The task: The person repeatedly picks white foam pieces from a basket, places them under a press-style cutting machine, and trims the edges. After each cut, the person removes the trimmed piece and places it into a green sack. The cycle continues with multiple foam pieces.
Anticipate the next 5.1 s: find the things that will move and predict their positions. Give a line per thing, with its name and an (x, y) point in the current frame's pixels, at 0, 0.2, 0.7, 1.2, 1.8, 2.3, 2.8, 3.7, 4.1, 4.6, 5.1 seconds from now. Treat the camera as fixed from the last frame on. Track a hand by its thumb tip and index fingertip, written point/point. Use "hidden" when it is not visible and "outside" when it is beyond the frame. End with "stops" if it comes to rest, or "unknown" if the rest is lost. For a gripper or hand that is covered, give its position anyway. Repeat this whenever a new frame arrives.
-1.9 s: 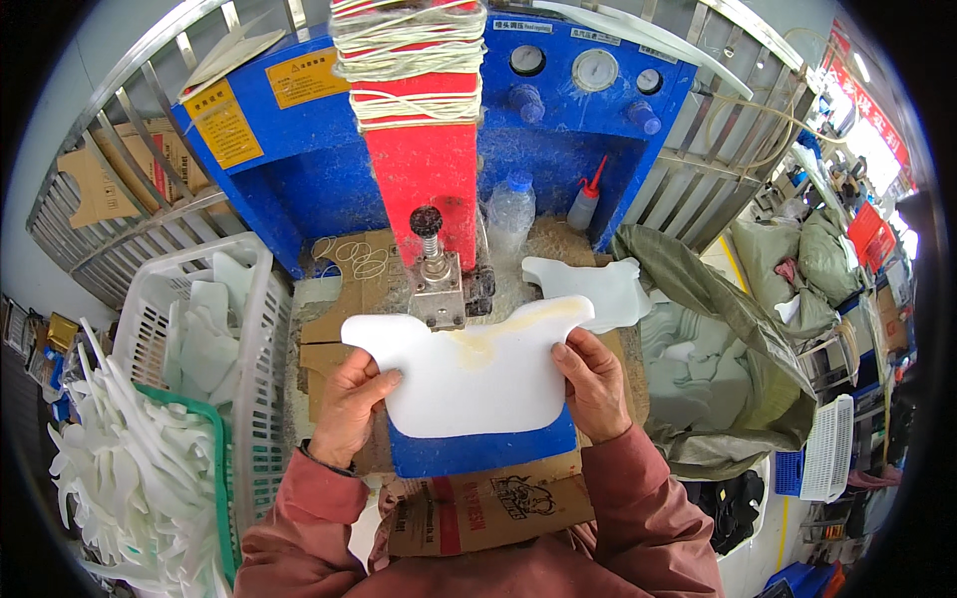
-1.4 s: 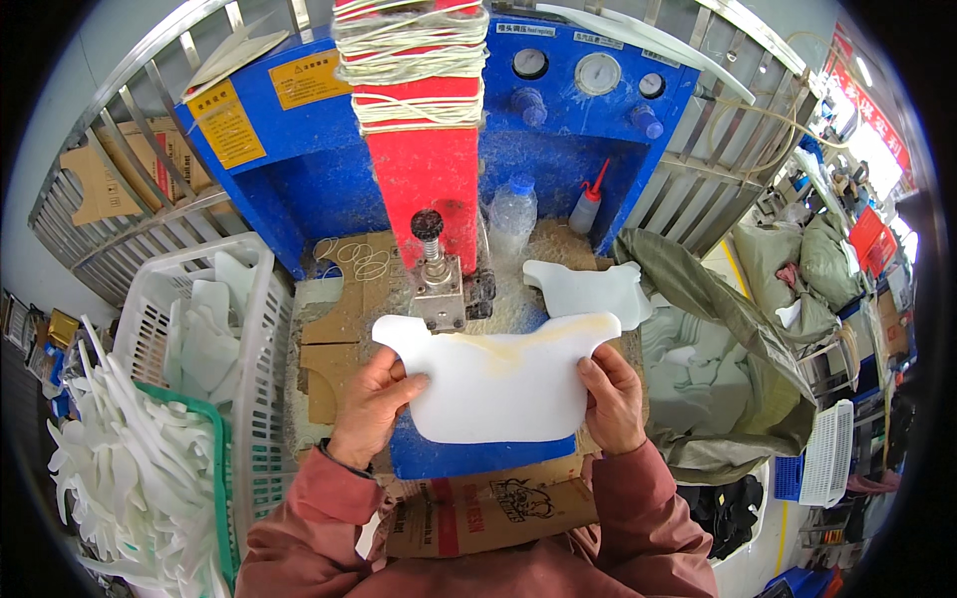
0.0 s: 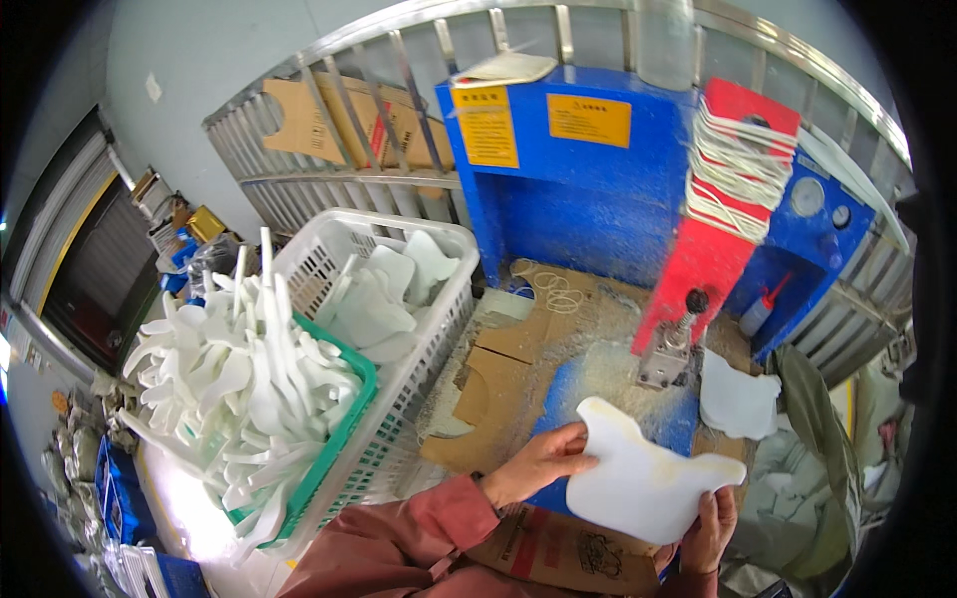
wide white foam panel: (646, 486) (618, 483) (607, 479) stops
curved white foam strip: hidden hidden hidden hidden (213, 257) (151, 261) (596, 541) (605, 530) (601, 534) (597, 537) (588, 544)
left hand: (592, 461)/(601, 434) (527, 461)/(531, 424) (327, 382)/(327, 350) (261, 300)/(248, 270) (218, 253)/(216, 258) (162, 262)/(163, 264) unknown
right hand: (708, 489)/(704, 474) (681, 494)/(678, 483) (679, 494)/(678, 487) (671, 497)/(674, 487) (664, 505)/(666, 494) (665, 499)/(666, 489) (591, 550)/(639, 525) (578, 557)/(638, 519) (570, 563)/(620, 530) (579, 571)/(617, 533) (584, 572)/(600, 528)

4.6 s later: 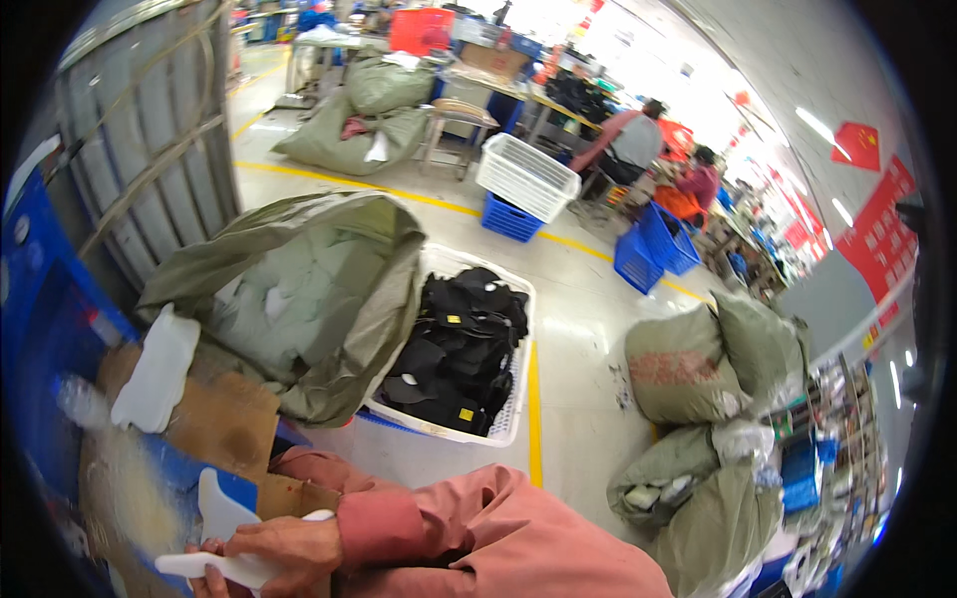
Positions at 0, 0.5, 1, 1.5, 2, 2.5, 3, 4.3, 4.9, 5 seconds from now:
curved white foam strip: (247, 567) (254, 575) (220, 559) (217, 556) (220, 552) (221, 548) (221, 547) stops
left hand: (212, 564)/(200, 539) outside/(214, 579) outside/(197, 594) (208, 596)/(198, 589) (204, 589)/(200, 587) (202, 582)/(200, 584) (202, 581)/(199, 582) (207, 566)/(195, 556) stops
right hand: (275, 592)/(232, 554) (284, 580)/(229, 570) (245, 569)/(200, 565) (234, 566)/(195, 561) (229, 562)/(198, 551) (229, 558)/(197, 549) (233, 563)/(203, 554) (220, 509)/(207, 505) (216, 499)/(207, 492) (215, 499)/(207, 492)

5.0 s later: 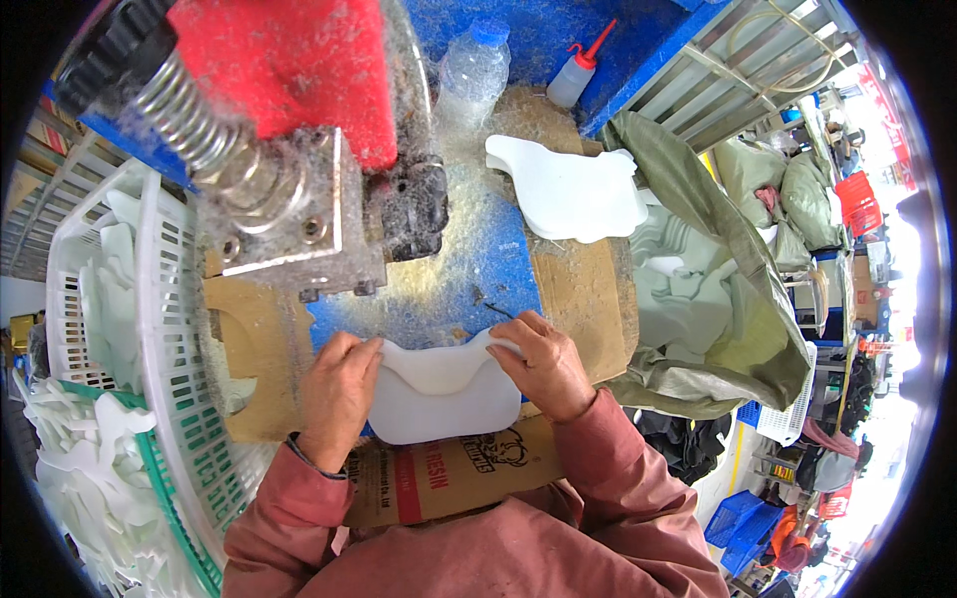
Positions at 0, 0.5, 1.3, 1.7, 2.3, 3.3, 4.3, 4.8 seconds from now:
wide white foam panel: (444, 404) (444, 404) (444, 404) (444, 404) (444, 404) (444, 404) (444, 404) (436, 380)
curved white foam strip: (440, 372) (439, 371) (444, 367) (438, 365) (435, 361) (441, 344) (431, 329) (426, 336)
left hand: (375, 358)/(376, 342) (375, 357)/(377, 338) (441, 371)/(449, 344) (474, 376)/(488, 349) (479, 374)/(488, 348) (459, 351)/(467, 330) (457, 356)/(439, 356) (421, 332)/(416, 321)
right hand: (496, 349)/(497, 336) (490, 346)/(492, 336) (522, 351)/(527, 333) (530, 343)/(534, 330) (535, 335)/(539, 331) (499, 312)/(511, 304) (467, 301)/(471, 304) (459, 322)/(464, 320)

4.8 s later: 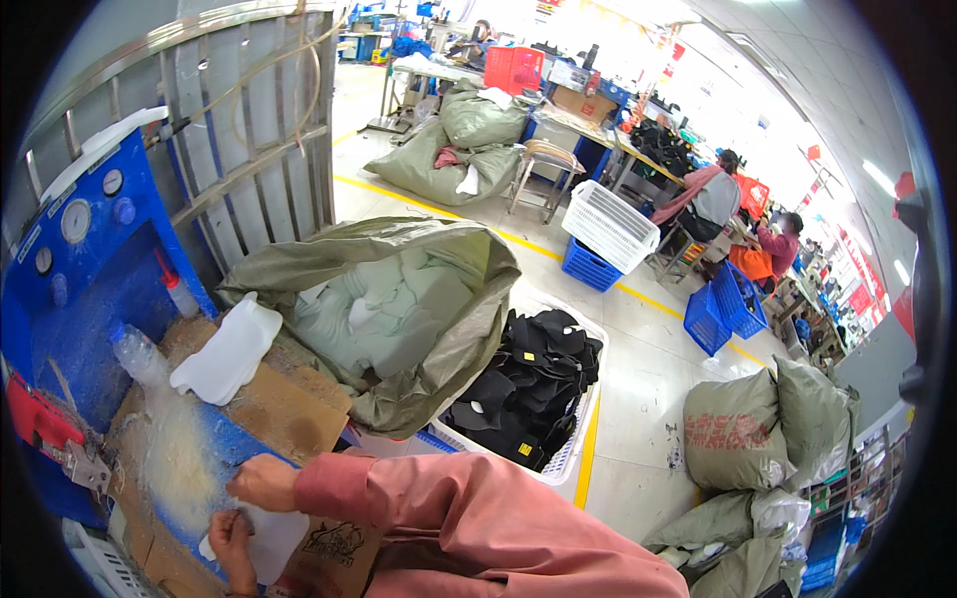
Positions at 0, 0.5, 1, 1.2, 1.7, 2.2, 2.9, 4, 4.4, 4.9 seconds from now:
wide white foam panel: (269, 538) (237, 571) (275, 518) (254, 551) outside outside outside hidden hidden hidden
curved white foam strip: (244, 519) (234, 568) (266, 514) (251, 547) outside outside (217, 582) hidden hidden hidden
wide white foam panel: (229, 351) (229, 351) (229, 351) (229, 351) (229, 351) (229, 351) (229, 351) (229, 351) (236, 366) (194, 376)
left hand: (241, 519)/(236, 516) (256, 578)/(238, 556) (266, 552)/(248, 538) (257, 577)/(240, 556) outside outside outside unknown
right hand: (247, 497)/(249, 493) (261, 563)/(256, 550) (271, 539)/(274, 537) (288, 532)/(289, 529) (305, 568)/(295, 566) (270, 589)/(255, 576) (222, 594)/(220, 586) (237, 470)/(226, 456) (252, 407)/(235, 384) (230, 400)/(215, 387)

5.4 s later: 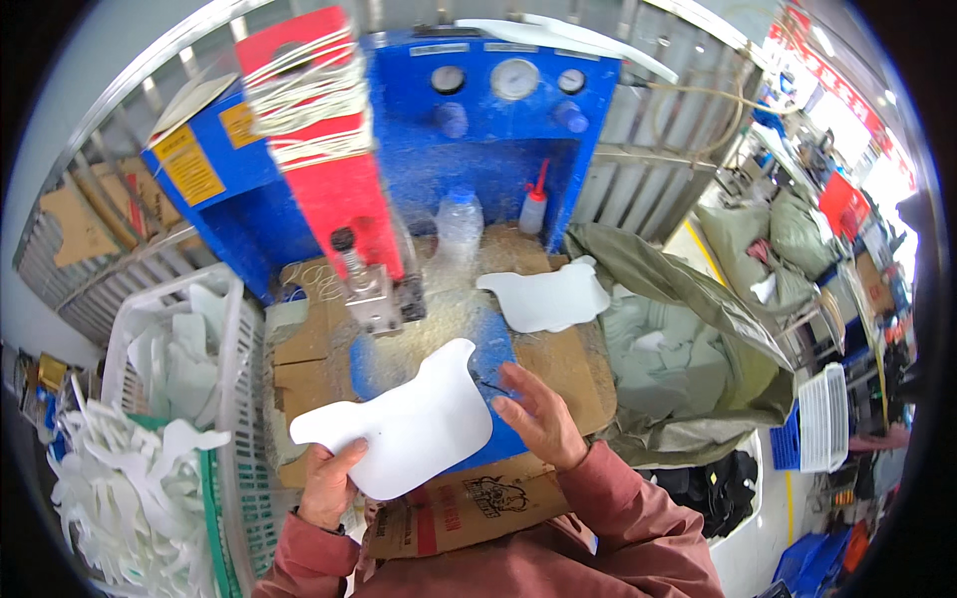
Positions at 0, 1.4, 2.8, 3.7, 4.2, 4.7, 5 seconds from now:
wide white foam panel: (404, 429) (362, 405) (390, 365) (436, 375) (460, 382) (489, 386) (504, 391)
left hand: (363, 446)/(356, 414) (318, 422)/(310, 387) (336, 375)/(333, 348) (376, 379)/(375, 364) (403, 388)/(403, 361) (433, 389)/(435, 362) (452, 393)/(455, 371)
right hand: (496, 405)/(499, 376) (427, 370)/(419, 339) (461, 335)/(454, 315) (514, 348)/(504, 328) (540, 361)/(531, 338) (567, 369)/(561, 344) (582, 374)/(576, 353)

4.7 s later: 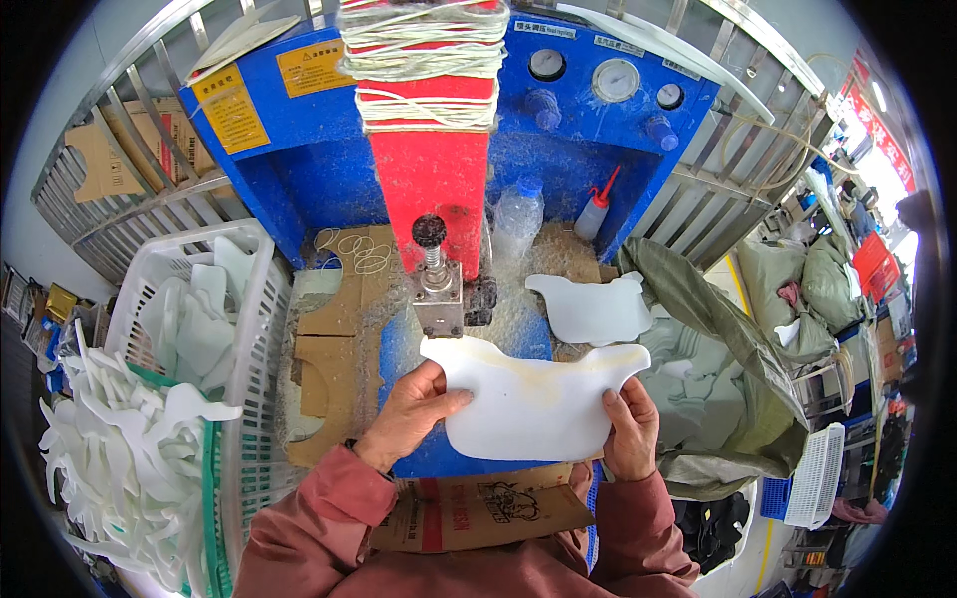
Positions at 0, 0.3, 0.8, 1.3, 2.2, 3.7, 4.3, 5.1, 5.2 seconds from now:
wide white foam panel: (531, 404) (542, 410) (468, 445) stops
curved white foam strip: (184, 402) (184, 402) (184, 402) (199, 391) (454, 485) (478, 430) stops
left hand: (468, 394)/(473, 365) (487, 402)/(492, 378) (357, 474)/(352, 437) (191, 420)/(176, 379) (452, 495)/(478, 475) (404, 414)/(402, 403) stops
right hand: (607, 394)/(604, 368) (618, 400)/(615, 378) (579, 418)/(581, 425) (574, 431)/(573, 427) (484, 514)/(466, 479) (480, 464)/(463, 425) (478, 462)/(462, 427) (473, 454)/(463, 423) (472, 453)/(462, 423)

